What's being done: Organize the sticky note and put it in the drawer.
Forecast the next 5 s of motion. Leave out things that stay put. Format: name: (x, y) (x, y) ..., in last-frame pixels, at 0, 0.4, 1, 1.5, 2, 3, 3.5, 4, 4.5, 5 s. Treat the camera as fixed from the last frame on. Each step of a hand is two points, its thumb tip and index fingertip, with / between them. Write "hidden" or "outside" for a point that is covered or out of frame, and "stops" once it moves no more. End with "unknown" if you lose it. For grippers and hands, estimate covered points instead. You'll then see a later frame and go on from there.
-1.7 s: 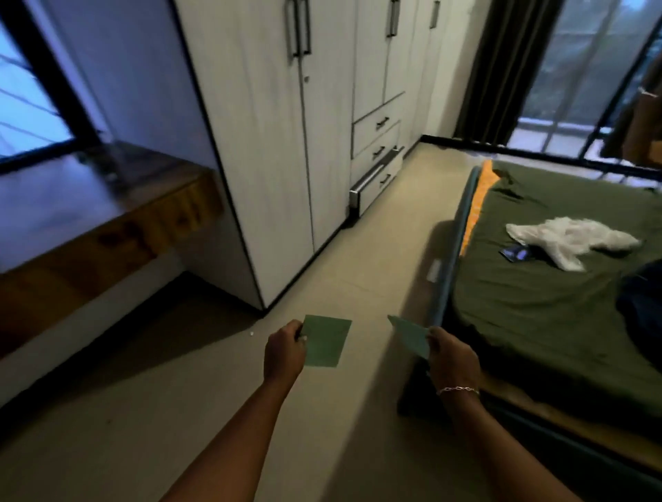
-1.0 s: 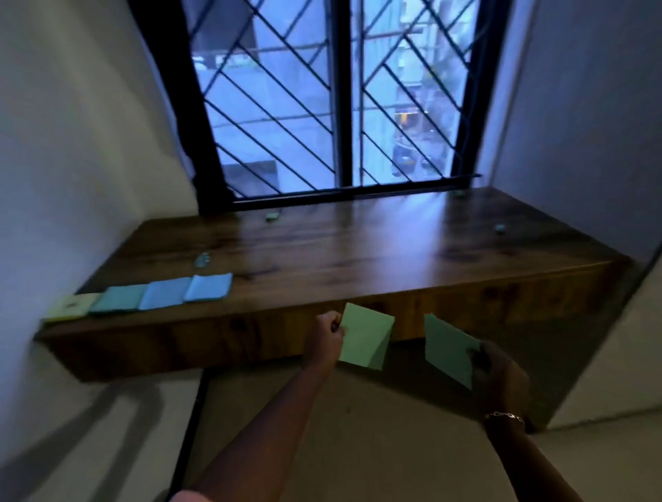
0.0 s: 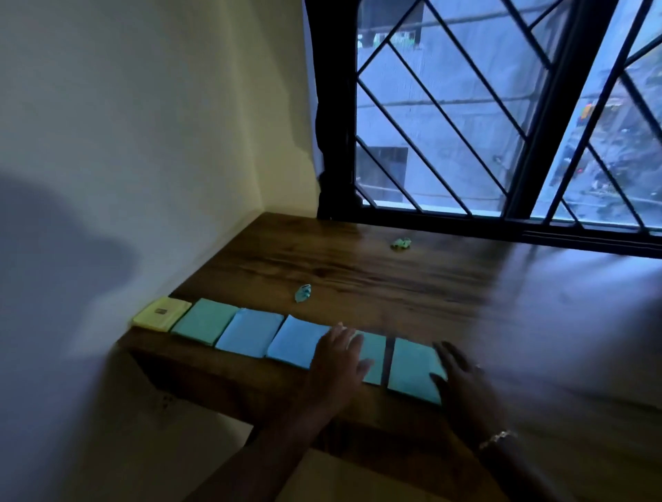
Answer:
light green sticky note pad: (369, 357) (355, 348) stops
green sticky note pad: (417, 370) (410, 357) (408, 359) (410, 364) stops
wooden drawer: (300, 426) (300, 426) (300, 426) (300, 426) (310, 418) (324, 443) (314, 500) outside outside outside
left hand: (369, 347)/(361, 340) (367, 377)/(361, 363) (366, 392)/(363, 357) (333, 422)/(341, 381) (282, 435)/(291, 454) (241, 433)/(278, 435) outside outside outside outside
right hand: (428, 363)/(435, 338) (377, 410)/(405, 383) (382, 398)/(404, 365) (378, 446)/(387, 402) (342, 479)/(339, 467) (341, 492)/(345, 474) outside outside outside outside

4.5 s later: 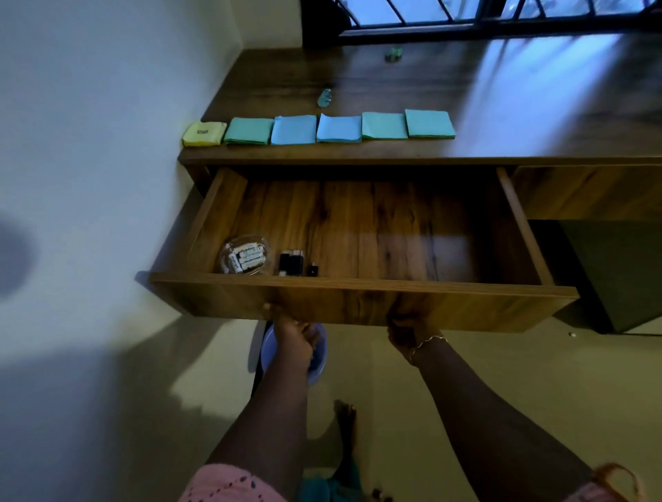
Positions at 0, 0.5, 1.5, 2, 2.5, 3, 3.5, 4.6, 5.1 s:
light green sticky note pad: (384, 125) (384, 125) (384, 125) (384, 125) (384, 128) (387, 141) (408, 203) (414, 276) (414, 276)
green sticky note pad: (429, 123) (429, 123) (429, 123) (429, 123) (427, 131) (435, 157) (461, 226) (461, 303) (461, 303)
wooden drawer: (359, 302) (342, 288) stops
left hand: (277, 305)/(300, 311) (315, 249)/(265, 231) (328, 173)/(310, 134) (375, 162)/(368, 121) (406, 173)/(396, 133) (394, 158)/(398, 155) (407, 171)/(424, 171) (418, 244)/(423, 221) (335, 172)/(321, 136)
right hand: (394, 327)/(393, 320) (392, 297)/(390, 296) (399, 178)/(405, 158) (423, 154)/(435, 116) (415, 166)/(424, 128) (438, 162)/(434, 156) (471, 176)/(450, 175) (459, 241)/(455, 229) (374, 170)/(367, 160)

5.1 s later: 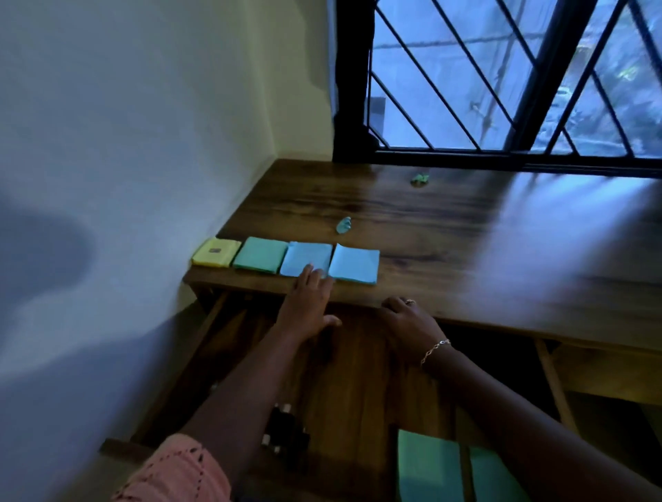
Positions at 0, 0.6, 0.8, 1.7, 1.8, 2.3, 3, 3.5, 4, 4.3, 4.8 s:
blue sticky note pad: (306, 258) (309, 268) (316, 283) (432, 368) (437, 379) (438, 392) (432, 406) stops
light blue sticky note pad: (355, 264) (358, 269) (367, 285) (480, 381) (489, 386) (491, 402) (491, 408) stops
darker green sticky note pad: (261, 255) (261, 255) (261, 255) (261, 255) (261, 255) (261, 255) (261, 255) (261, 255) (259, 252) (264, 256) (306, 292)
yellow sticky note pad: (216, 253) (216, 253) (216, 253) (216, 253) (216, 253) (216, 253) (216, 253) (216, 253) (214, 250) (222, 256) (250, 281)
left hand: (341, 318)/(332, 274) (317, 304)/(325, 271) (321, 315)/(331, 298) (445, 393)/(440, 400) (443, 415)/(436, 416) (446, 414)/(455, 402) (417, 391)/(427, 352) (312, 337)/(298, 290) (244, 290)/(222, 248) (245, 291)/(227, 257) (248, 300)/(251, 291)
right hand: (385, 326)/(379, 310) (353, 295)/(354, 269) (368, 307)/(366, 292) (499, 388)/(484, 371) (496, 399)/(485, 387) (492, 423)/(476, 398) (483, 405)/(462, 368) (361, 322)/(349, 296) (263, 268)/(256, 243) (258, 293)/(260, 254) (318, 307)/(307, 300)

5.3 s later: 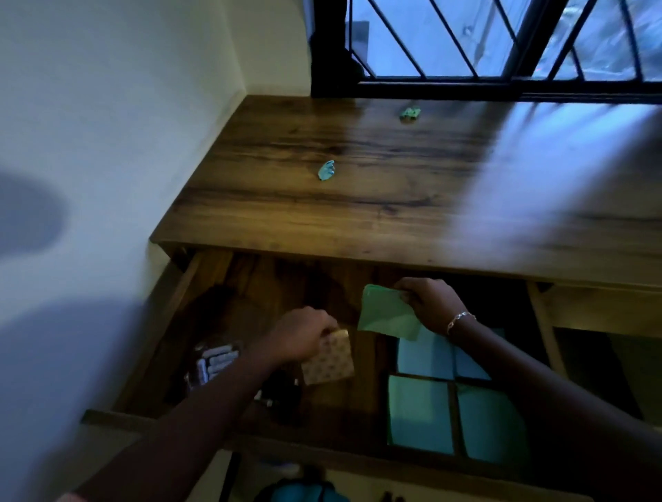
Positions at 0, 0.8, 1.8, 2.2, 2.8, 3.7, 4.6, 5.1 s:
darker green sticky note pad: (390, 312) (356, 339) (354, 350) (346, 373) (346, 373) hidden hidden hidden
yellow sticky note pad: (327, 358) (352, 410) (344, 415) (344, 415) (344, 415) (344, 415) hidden hidden
wooden drawer: (336, 460) (336, 460) (336, 460) (336, 460) (340, 458) (349, 309) (324, 279) (324, 279)
left hand: (335, 336)/(340, 331) (356, 364)/(369, 349) (338, 362)/(334, 330) (326, 411)/(319, 378) (330, 440)/(317, 382) (349, 293)/(345, 239) (347, 285)/(355, 250) (352, 233)/(356, 218)
right hand: (403, 294)/(391, 288) (366, 317)/(362, 310) (369, 344)/(376, 320) (349, 401)/(359, 365) (331, 454)/(347, 389) (354, 302)/(378, 245) (356, 264)/(361, 236) (350, 263)/(368, 242)

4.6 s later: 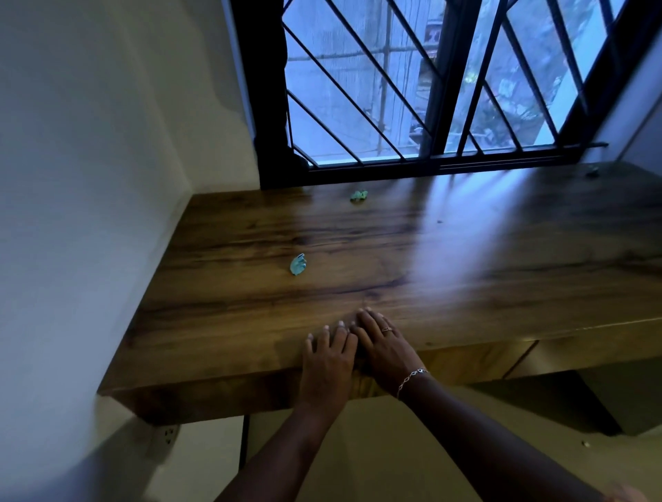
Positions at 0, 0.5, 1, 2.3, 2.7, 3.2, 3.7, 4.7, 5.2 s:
crumpled blue paper scrap: (298, 264) (298, 264) (298, 264) (310, 236) (258, 314) outside hidden hidden hidden
crumpled green paper scrap: (359, 196) (359, 196) (359, 196) (348, 209) (283, 315) hidden hidden hidden hidden
left hand: (347, 386)/(349, 345) (346, 332)/(344, 313) (304, 288)/(307, 257) (316, 238)/(314, 223) (266, 311)/(257, 300) outside (253, 492)/(223, 469) (637, 259)/(618, 232) (649, 213)/(636, 192)
right hand: (353, 361)/(351, 329) (350, 365)/(358, 332) (368, 269)/(366, 258) (350, 206)/(343, 206) (283, 314)/(265, 314) (243, 501)/(225, 485) (282, 432)/(266, 416) outside/(660, 246) outside

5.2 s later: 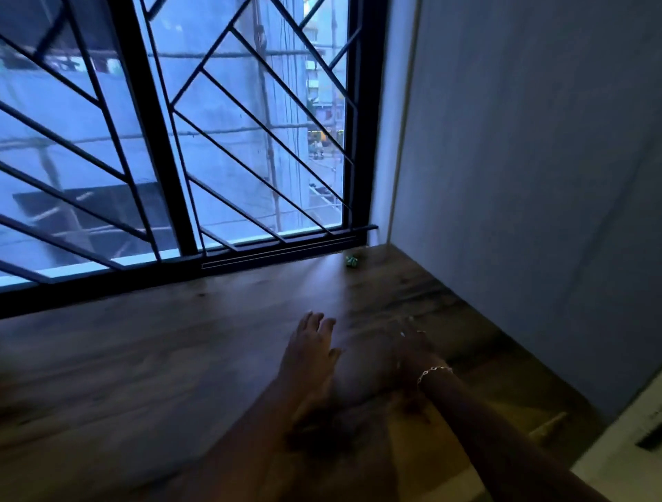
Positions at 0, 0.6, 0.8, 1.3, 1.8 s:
crumpled green paper ball: (352, 261) (352, 272) (352, 276) (353, 286) (164, 459)
crumpled teal paper ball: (390, 326) (385, 294) (388, 286) (406, 285) (261, 417)
left hand: (343, 338)/(335, 308) (352, 266)/(355, 251) (362, 261)/(366, 254) (356, 289)/(353, 284) (166, 469)/(156, 458)
right hand: (389, 341)/(383, 317) (381, 299)/(373, 293) (389, 291)/(377, 290) (398, 294)/(387, 285) (242, 428)/(223, 410)

